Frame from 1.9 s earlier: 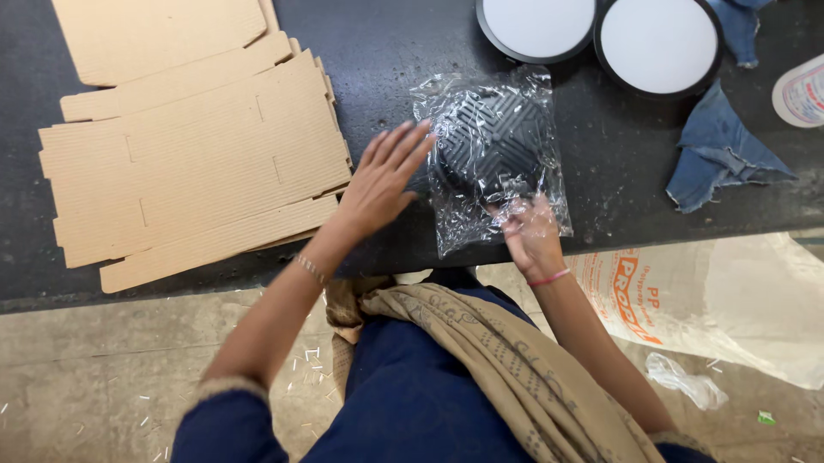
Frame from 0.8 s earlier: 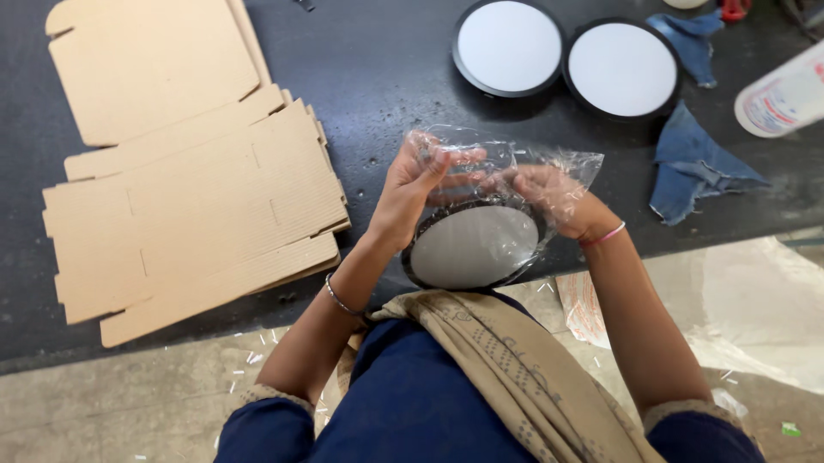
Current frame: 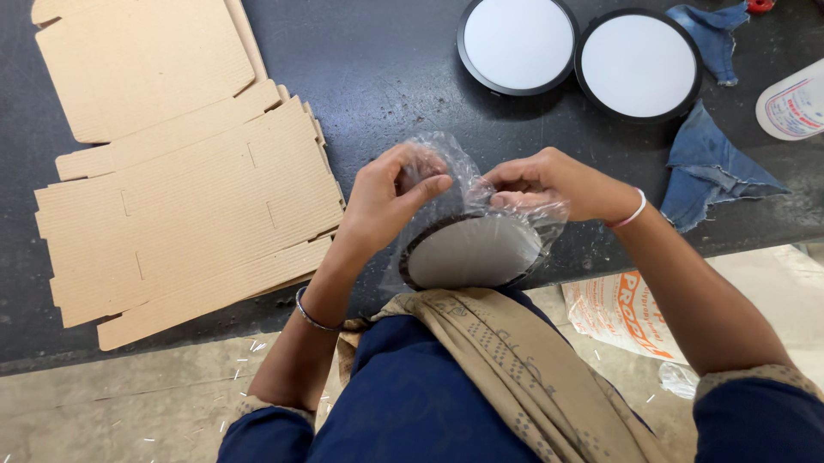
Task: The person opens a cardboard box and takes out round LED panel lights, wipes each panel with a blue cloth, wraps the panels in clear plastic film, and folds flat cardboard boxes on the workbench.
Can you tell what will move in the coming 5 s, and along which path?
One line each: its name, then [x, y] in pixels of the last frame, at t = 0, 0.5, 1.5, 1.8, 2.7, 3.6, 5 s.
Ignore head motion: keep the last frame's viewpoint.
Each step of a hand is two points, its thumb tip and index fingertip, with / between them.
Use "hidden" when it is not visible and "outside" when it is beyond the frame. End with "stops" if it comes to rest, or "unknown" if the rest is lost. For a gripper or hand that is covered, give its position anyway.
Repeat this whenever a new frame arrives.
round LED panel light: [470, 250] [514, 244] [480, 250] [491, 246] [477, 246] [379, 99] [379, 99]
clear plastic bag: [476, 216] [514, 224] [493, 236] [498, 236] [480, 238] [380, 98] [380, 98]
left hand: [447, 183]/[438, 175] [522, 237]/[517, 197] [464, 215]/[487, 210] [476, 231]/[477, 209] [471, 210]/[464, 172] [489, 256]/[489, 211] [686, 251]/[704, 219]
right hand: [494, 204]/[478, 189] [496, 204]/[479, 182] [485, 197]/[484, 193] [486, 198]/[483, 196] [491, 206]/[497, 188] [545, 249]/[531, 248] [631, 302]/[625, 302]

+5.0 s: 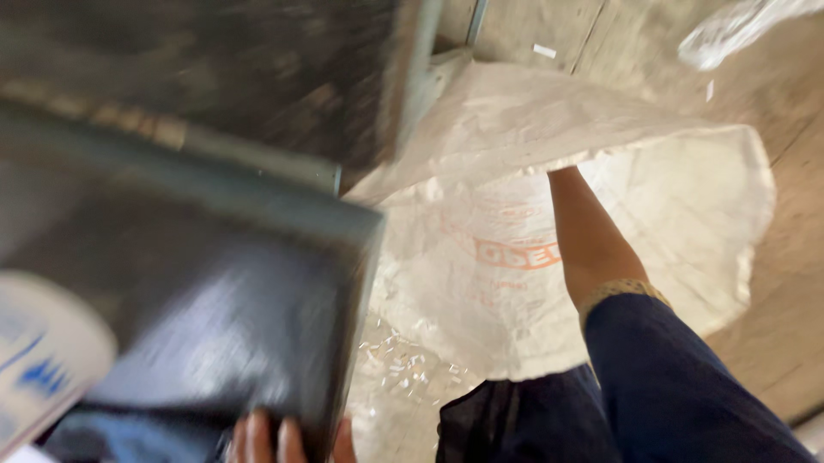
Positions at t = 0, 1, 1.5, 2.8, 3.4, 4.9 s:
left hand: [341, 405]/[289, 397] outside outside outside outside [272, 460]/outside
right hand: [523, 142]/[523, 137] outside outside outside outside [15, 412]/outside

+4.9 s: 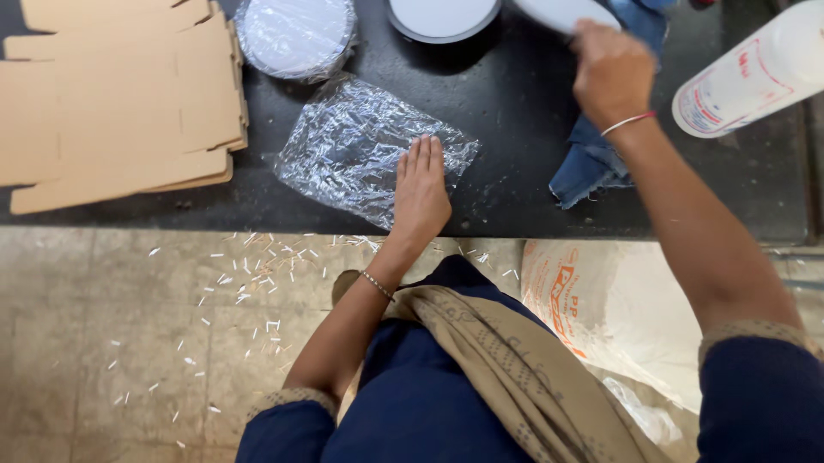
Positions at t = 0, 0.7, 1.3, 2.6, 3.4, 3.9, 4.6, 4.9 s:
round LED panel light: [566, 13] [526, 199] [460, 161] [423, 162] [382, 167] [380, 166] [390, 172] [399, 175]
clear plastic bag: [367, 152] [391, 165] [437, 148] [461, 107] [413, 145] [412, 153] [415, 149] [422, 158]
left hand: [434, 184]/[433, 138] [478, 165]/[468, 139] [531, 183]/[528, 150] [386, 96]/[393, 94] [383, 105]/[378, 63] [394, 92]/[382, 80] [372, 132]/[381, 93] [406, 115]/[411, 96]
right hand: [592, 48]/[588, 35] [586, 179]/[571, 185] [526, 176]/[512, 167] [525, 123]/[511, 119] [439, 129]/[424, 131] [434, 138]/[420, 128] [424, 133]/[425, 131] [433, 142]/[427, 132]

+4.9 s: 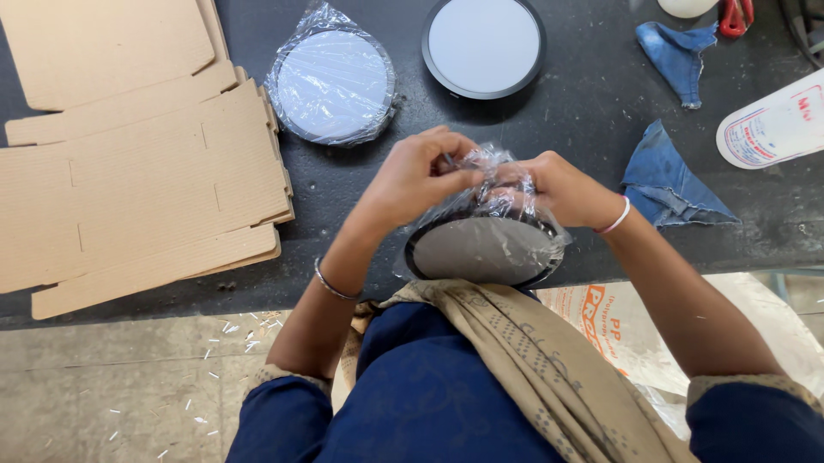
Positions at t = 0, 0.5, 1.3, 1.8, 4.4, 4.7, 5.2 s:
round LED panel light: [484, 248] [517, 237] [487, 242] [500, 242] hidden [411, 204] [411, 204]
clear plastic bag: [489, 219] [516, 217] [494, 231] [503, 230] hidden [411, 207] [411, 207]
left hand: [475, 180]/[475, 158] [568, 266]/[511, 183] [493, 193]/[513, 175] [484, 221]/[492, 195] [641, 264]/[656, 223] [690, 290]/[702, 243] [581, 304]/[581, 299]
right hand: [497, 200]/[486, 189] [508, 202]/[494, 181] [494, 195]/[488, 187] [504, 194]/[489, 186] [609, 289]/[603, 310] [653, 296]/[653, 310] [761, 370]/[753, 338]

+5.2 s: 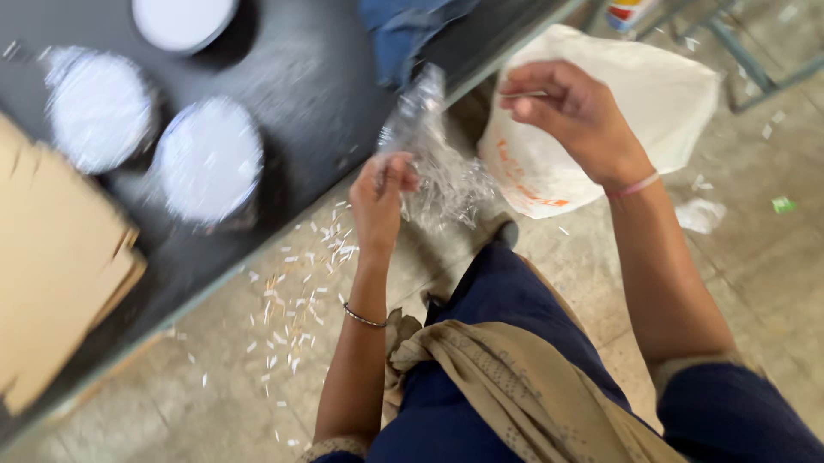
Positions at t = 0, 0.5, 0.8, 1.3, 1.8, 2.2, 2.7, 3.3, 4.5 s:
round LED panel light: [184, 19] [184, 19] [184, 19] [184, 19] [184, 19] [184, 19] outside outside [322, 38]
clear plastic bag: [431, 161] [328, 253] [327, 291] [346, 286] [363, 257] [141, 188] [147, 146] [155, 174] [309, 6]
left hand: [399, 160]/[407, 157] [244, 295]/[256, 297] [317, 317]/[275, 315] [325, 319]/[325, 285] [424, 359]/[436, 315] [265, 232]/[237, 180] [193, 128]/[158, 89] [165, 105]/[140, 54] [391, 44]/outside
right hand: [519, 113]/[513, 91] [411, 209]/[411, 221] [358, 250]/[364, 263] [386, 266]/[388, 255] [350, 242]/[339, 182] [215, 215]/[147, 162] [213, 38]/[199, 21] outside [378, 46]/[363, 33]

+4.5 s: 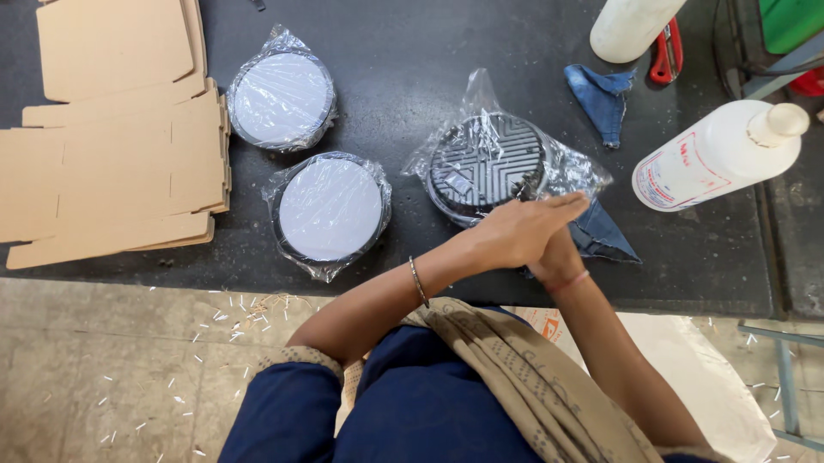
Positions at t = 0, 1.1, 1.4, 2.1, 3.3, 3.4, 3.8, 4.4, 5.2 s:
round LED panel light: [487, 167] [476, 127] [479, 116] [472, 226] [497, 231] [490, 231] [478, 238] [478, 238] [481, 230]
clear plastic bag: [502, 157] [494, 125] [498, 93] [474, 190] [498, 203] [494, 203] [481, 218] [483, 230] [482, 228]
blue denim cloth: [595, 229] [577, 217] [599, 199] stops
left hand: [542, 232]/[584, 191] [488, 170]/[500, 154] [443, 107]/[441, 107] [415, 136]/[419, 142] [499, 205]/[472, 178] [518, 226]/[474, 182] [477, 189]/[471, 123] [461, 212]/[486, 200] [460, 196]/[419, 135]
right hand: [526, 210]/[521, 188] [536, 237]/[544, 219] [572, 163]/[574, 140] [500, 189]/[483, 182] [490, 200]/[491, 185] [489, 201]/[491, 186] [488, 202]/[491, 188] [492, 203]/[491, 199] [520, 168]/[513, 150]

